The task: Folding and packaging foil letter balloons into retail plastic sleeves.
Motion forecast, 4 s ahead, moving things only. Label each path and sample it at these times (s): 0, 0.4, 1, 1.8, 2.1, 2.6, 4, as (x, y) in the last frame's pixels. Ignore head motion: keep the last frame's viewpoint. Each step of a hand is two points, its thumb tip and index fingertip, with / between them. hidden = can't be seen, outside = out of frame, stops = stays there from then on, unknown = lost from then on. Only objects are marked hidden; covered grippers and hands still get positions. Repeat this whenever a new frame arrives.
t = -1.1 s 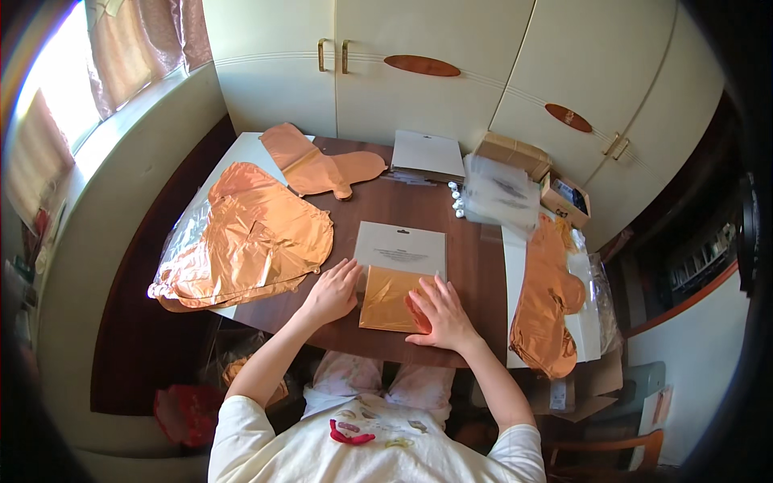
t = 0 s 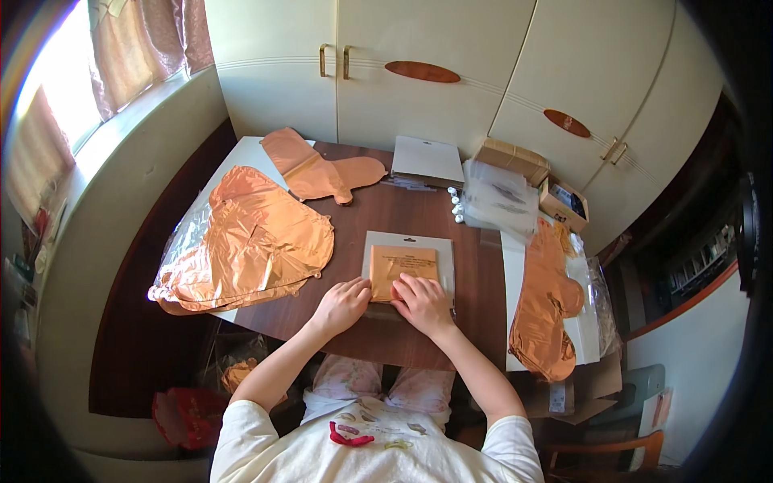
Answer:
folded copper foil balloon: (402, 274) (403, 271) (402, 271) (400, 279) (401, 276) (402, 285) (389, 321)
clear plastic sleeve with white backing card: (408, 268) (409, 268) (406, 268) (404, 273) (405, 272) (407, 280) (394, 316)
thin clear adhesive backing strip: hidden hidden hidden hidden hidden (439, 327) (487, 361)
left hand: (365, 299)/(365, 293) (367, 299)/(367, 294) (381, 298)/(386, 283) (370, 306)/(376, 298) (372, 306)/(379, 295) (366, 313)/(376, 302) (346, 343)/(340, 348)
right hand: (394, 302)/(396, 283) (391, 302)/(395, 288) (436, 315)/(434, 295) (370, 336)/(369, 322) (365, 332)/(371, 325) (393, 329)/(396, 330) (438, 354)/(443, 356)

